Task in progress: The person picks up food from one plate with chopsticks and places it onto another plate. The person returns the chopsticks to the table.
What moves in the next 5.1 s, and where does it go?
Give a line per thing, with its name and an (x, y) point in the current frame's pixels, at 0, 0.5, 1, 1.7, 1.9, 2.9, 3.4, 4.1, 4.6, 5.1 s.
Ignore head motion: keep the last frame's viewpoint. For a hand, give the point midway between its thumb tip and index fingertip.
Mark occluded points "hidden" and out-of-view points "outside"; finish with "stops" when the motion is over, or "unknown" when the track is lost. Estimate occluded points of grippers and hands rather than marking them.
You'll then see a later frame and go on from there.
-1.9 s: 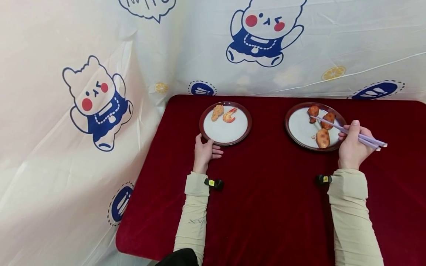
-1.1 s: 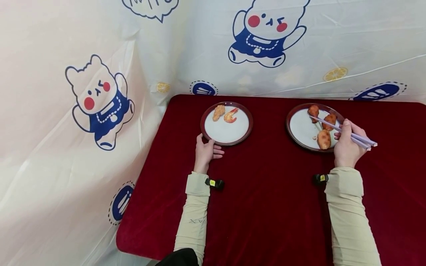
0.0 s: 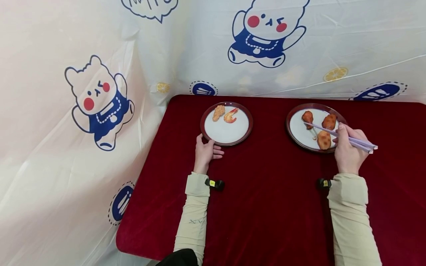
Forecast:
pair of purple chopsticks: (340, 136) (338, 138) (337, 137) (336, 137) (335, 138) (336, 138) (338, 139) (334, 138) (321, 134) (298, 133)
brown chicken drumstick: (308, 119) (305, 121) (305, 121) (304, 120) (304, 120) (303, 118) (303, 118) (300, 115) (284, 111) (263, 113)
right hand: (335, 123) (334, 125) (338, 124) (334, 126) (334, 126) (335, 127) (337, 127) (334, 127) (318, 123) (294, 122)

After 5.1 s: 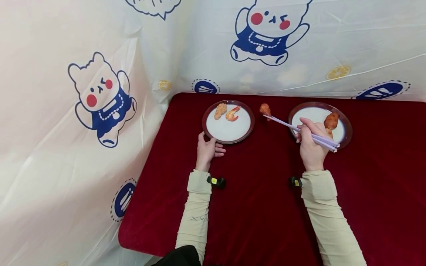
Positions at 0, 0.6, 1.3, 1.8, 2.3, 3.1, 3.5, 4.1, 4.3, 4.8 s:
pair of purple chopsticks: (301, 131) (285, 132) (273, 134) (270, 131) (268, 131) (268, 132) (268, 131) (272, 132) (275, 132) (290, 133)
brown chicken drumstick: (266, 111) (251, 114) (246, 120) stops
right hand: (297, 121) (279, 122) (268, 125) (263, 122) (260, 122) (261, 123) (261, 123) (264, 122) (268, 122) (286, 121)

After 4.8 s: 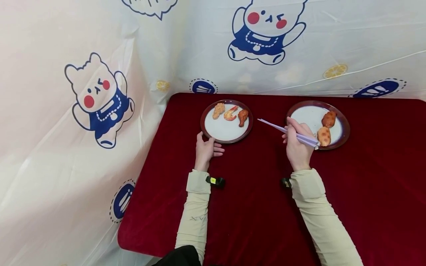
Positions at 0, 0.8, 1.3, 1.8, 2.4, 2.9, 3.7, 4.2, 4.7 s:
pair of purple chopsticks: (288, 132) (372, 138) (382, 153) (377, 152) (369, 149) (353, 144) (362, 145) stops
light orange spotted chicken wing: (324, 137) (324, 137) (324, 137) (324, 137) (322, 134) (314, 132) (317, 128) stops
right hand: (283, 120) (375, 124) (383, 140) (381, 143) (371, 136) (349, 129) (363, 134) (367, 138) (367, 139)

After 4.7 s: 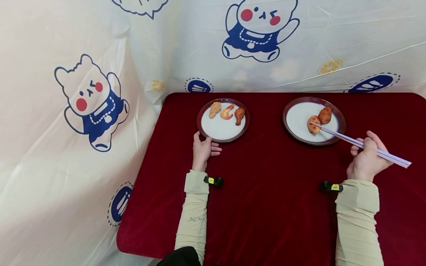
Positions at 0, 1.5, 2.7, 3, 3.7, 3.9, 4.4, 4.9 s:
pair of purple chopsticks: (359, 143) (353, 141) (311, 135) (299, 134) (273, 132) (266, 132) (254, 133) (248, 133)
light orange spotted chicken wing: (313, 125) (308, 121) (268, 120) (257, 121) (235, 124) (230, 125) (220, 129) (216, 130)
right hand: (363, 134) (358, 132) (313, 123) (301, 123) (273, 122) (265, 122) (253, 124) (246, 124)

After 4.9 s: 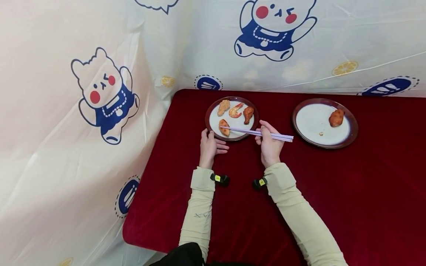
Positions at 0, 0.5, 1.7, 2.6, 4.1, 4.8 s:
pair of purple chopsticks: (257, 133) (250, 132) (247, 132) (252, 132) (268, 129) (322, 123)
right hand: (255, 123) (248, 123) (243, 123) (247, 122) (264, 118) (323, 111)

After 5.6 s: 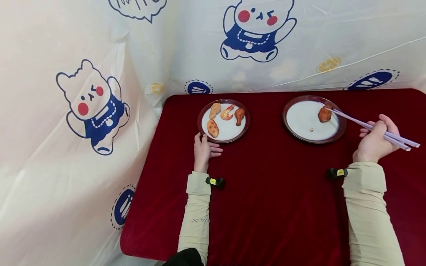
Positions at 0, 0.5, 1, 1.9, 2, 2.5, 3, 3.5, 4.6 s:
pair of purple chopsticks: (371, 128) (366, 131) (361, 125) (344, 123) (345, 124) (346, 124) (357, 128) (357, 132) (355, 132)
dark brown chicken wing: (325, 114) (325, 114) (324, 113) (312, 114) (310, 116) (311, 115) stops
right hand: (374, 117) (369, 121) (364, 115) (340, 110) (341, 109) (344, 110) (360, 118) (361, 124) (360, 126)

